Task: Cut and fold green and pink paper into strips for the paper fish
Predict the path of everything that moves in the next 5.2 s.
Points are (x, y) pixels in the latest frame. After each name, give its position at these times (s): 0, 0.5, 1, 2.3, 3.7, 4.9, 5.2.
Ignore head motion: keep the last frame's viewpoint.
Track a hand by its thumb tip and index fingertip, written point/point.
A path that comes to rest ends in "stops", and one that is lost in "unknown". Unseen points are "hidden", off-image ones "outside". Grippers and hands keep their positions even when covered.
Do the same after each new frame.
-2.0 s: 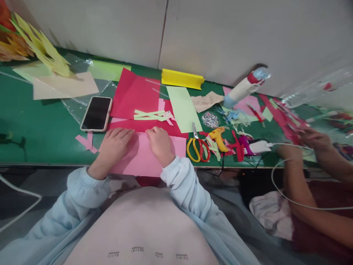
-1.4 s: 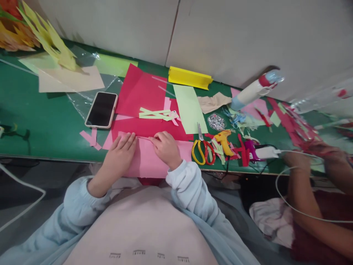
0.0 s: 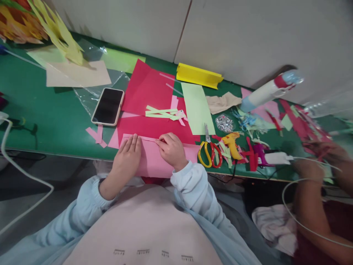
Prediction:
right hand: (158, 141)/(156, 144) (158, 142)/(155, 143) (159, 142)/(155, 143) (148, 141)/(147, 141) (150, 141)/(147, 141) (159, 142)/(157, 143) (162, 144)/(159, 143)

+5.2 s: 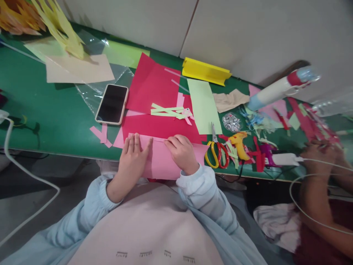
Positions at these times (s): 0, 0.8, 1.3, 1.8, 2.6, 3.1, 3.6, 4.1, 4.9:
left hand: (142, 150)/(151, 138) (150, 150)/(152, 138) (153, 148)/(161, 138) (155, 147)/(166, 137) (156, 147)/(170, 132) (156, 147)/(169, 133) (156, 147)/(169, 134) (155, 147)/(170, 134) (148, 149)/(155, 136)
right hand: (168, 143)/(165, 143) (180, 144)/(178, 144) (180, 144)/(179, 145) (180, 144)/(179, 145) (179, 144)/(174, 141) (178, 145)/(172, 141) (178, 144)/(175, 142) (182, 145)/(178, 142) (182, 145)/(177, 142)

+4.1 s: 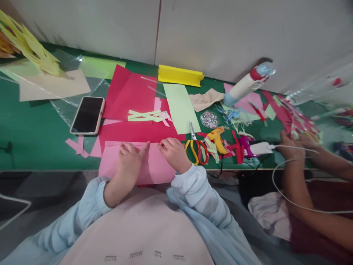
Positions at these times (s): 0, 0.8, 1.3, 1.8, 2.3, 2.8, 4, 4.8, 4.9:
left hand: (133, 153)/(148, 138) (126, 155)/(133, 142) (121, 157)/(128, 142) (121, 158)/(127, 143) (124, 158)/(127, 145) (125, 156)/(126, 145) (127, 157)/(129, 144) (129, 157)/(137, 144) (128, 156)/(137, 145)
right hand: (160, 147)/(157, 145) (160, 147)/(157, 145) (161, 147)/(156, 146) (160, 147)/(157, 145) (140, 153)/(135, 145) (133, 157)/(131, 144) (133, 155)/(132, 144) (161, 152)/(160, 144) (164, 151)/(161, 145)

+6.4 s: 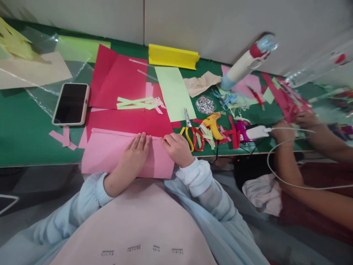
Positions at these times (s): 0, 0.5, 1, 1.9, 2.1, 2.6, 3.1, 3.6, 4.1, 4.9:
left hand: (143, 149)/(149, 137) (143, 149)/(149, 138) (142, 149)/(148, 138) (146, 148)/(153, 139) (149, 149)/(155, 139) (145, 146)/(149, 135) (150, 147)/(157, 137) stops
right hand: (163, 142)/(161, 141) (163, 142)/(161, 141) (163, 142)/(161, 141) (163, 142)/(161, 141) (166, 142)/(164, 140) (166, 136)/(165, 136) (169, 139)/(167, 138) (169, 139)/(168, 139) (170, 140)/(169, 139) (175, 138)/(174, 141)

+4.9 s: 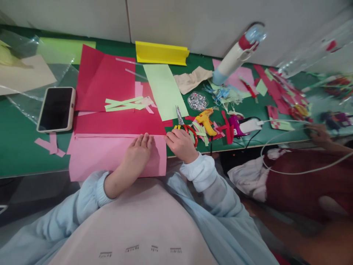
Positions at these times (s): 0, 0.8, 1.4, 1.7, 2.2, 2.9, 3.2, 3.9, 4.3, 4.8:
right hand: (167, 138)/(167, 141) (164, 146)/(161, 139) (162, 146)/(158, 136) (162, 147)/(159, 136) (161, 146)/(159, 135) (154, 146)/(151, 136) (154, 144)/(151, 135) (163, 145)/(160, 136) (165, 146)/(162, 137) (164, 143)/(163, 138)

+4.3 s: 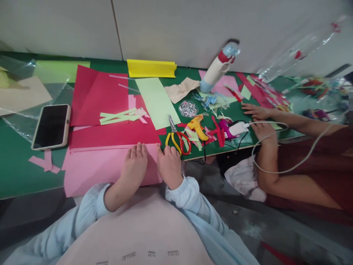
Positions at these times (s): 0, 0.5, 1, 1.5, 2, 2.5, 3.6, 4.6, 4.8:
left hand: (140, 156)/(143, 146) (140, 158)/(145, 146) (139, 157)/(143, 146) (137, 157)/(143, 147) (135, 158)/(142, 147) (135, 158)/(140, 147) (132, 158)/(139, 146) stops
right hand: (160, 154)/(157, 145) (159, 151)/(157, 146) (151, 133)/(147, 120) (152, 155)/(148, 145) (151, 154)/(147, 144) (164, 154)/(159, 144) (159, 147)/(156, 135) (148, 130)/(145, 117) (149, 130)/(144, 117)

